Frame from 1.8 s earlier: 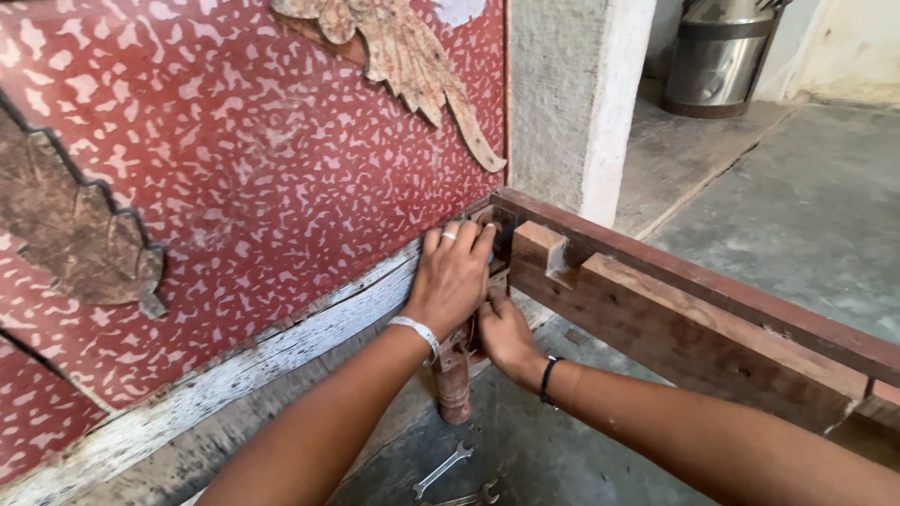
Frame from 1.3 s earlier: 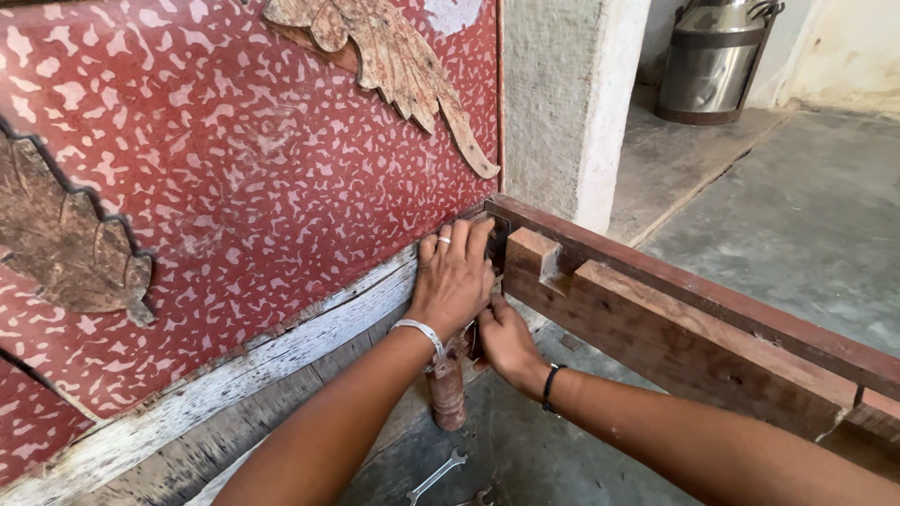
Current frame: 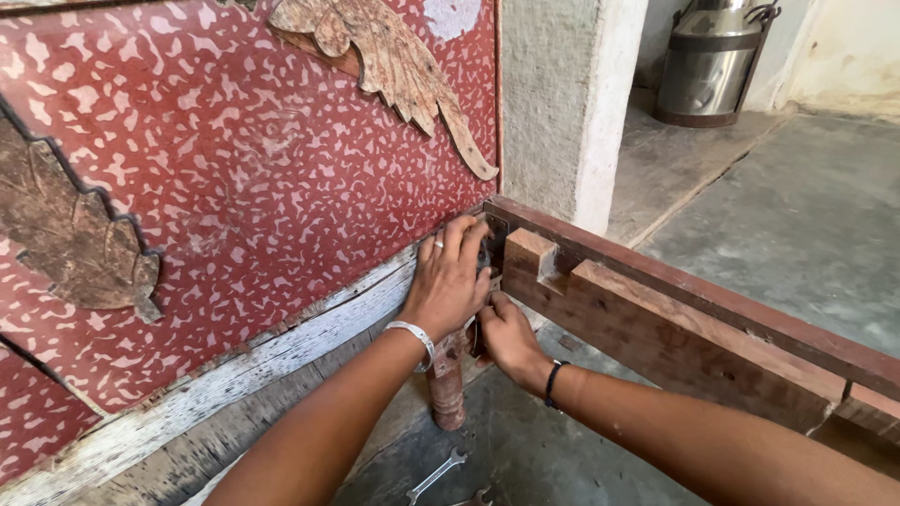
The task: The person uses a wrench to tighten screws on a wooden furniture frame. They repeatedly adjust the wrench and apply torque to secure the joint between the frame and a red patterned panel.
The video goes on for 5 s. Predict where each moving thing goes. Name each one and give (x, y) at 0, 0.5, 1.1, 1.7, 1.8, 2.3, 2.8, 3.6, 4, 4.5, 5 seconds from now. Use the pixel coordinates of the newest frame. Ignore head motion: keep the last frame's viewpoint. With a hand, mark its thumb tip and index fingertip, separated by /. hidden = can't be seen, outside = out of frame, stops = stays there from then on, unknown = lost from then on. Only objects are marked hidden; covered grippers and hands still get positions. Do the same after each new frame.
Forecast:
left hand: (488, 269)/(480, 221) (488, 272)/(485, 222) (485, 276)/(478, 221) (478, 273)/(479, 232) (479, 274)/(482, 226) (487, 282)/(491, 222) (479, 290)/(488, 219) (475, 292)/(476, 227) (476, 292)/(481, 233) (486, 282)/(478, 215) (490, 290)/(477, 220)

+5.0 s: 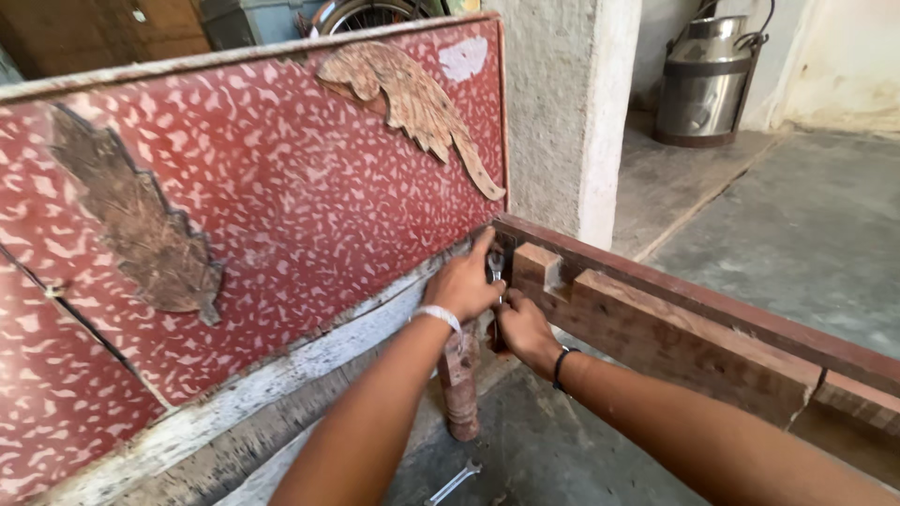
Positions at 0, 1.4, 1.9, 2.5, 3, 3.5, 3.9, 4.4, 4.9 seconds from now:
silver steel wrench: (498, 292) (464, 304) (477, 283) (475, 281) (460, 255) (457, 271) (470, 290) (477, 288) (476, 285)
left hand: (501, 287)/(487, 225) (451, 343)/(451, 314) (456, 314)/(462, 292) (453, 313)/(463, 276) (438, 271)/(434, 255) (435, 282)/(425, 279) (458, 312)/(451, 307) (463, 314)/(458, 300) (464, 297)/(461, 299)
right hand: (500, 301)/(492, 305) (464, 319)/(454, 321) (476, 298)/(467, 300) (474, 288)/(466, 289) (463, 288)/(456, 284) (470, 295)/(460, 296) (480, 287)/(467, 287) (486, 283)/(474, 284) (486, 279)/(474, 282)

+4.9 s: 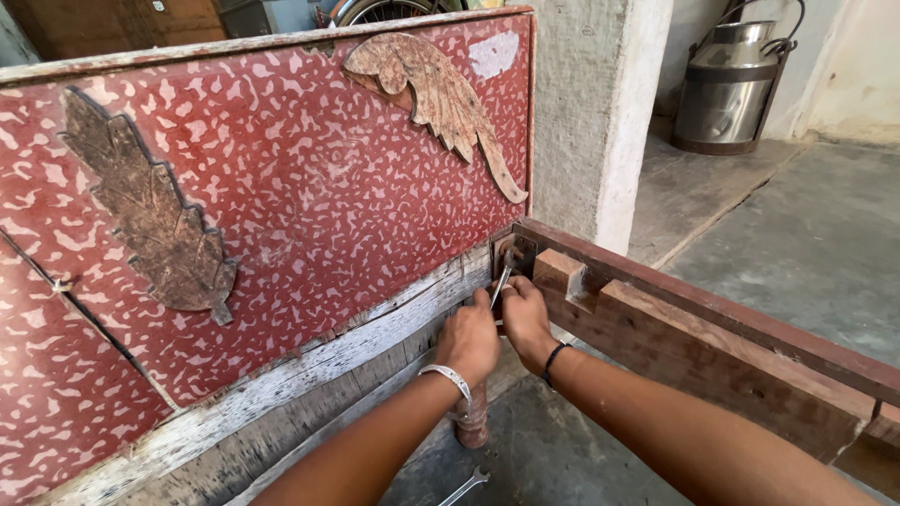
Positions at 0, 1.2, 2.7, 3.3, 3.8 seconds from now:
silver steel wrench: (496, 292) (493, 295) (490, 302) (478, 295) (475, 291)
left hand: (484, 304)/(480, 307) (487, 336)/(472, 311) (482, 346)/(473, 321) (478, 339)/(466, 315) (472, 320)/(461, 307)
right hand: (506, 287)/(493, 289) (500, 295)/(494, 306) (498, 303)/(497, 311) (510, 259)/(506, 246) (516, 259)/(514, 248)

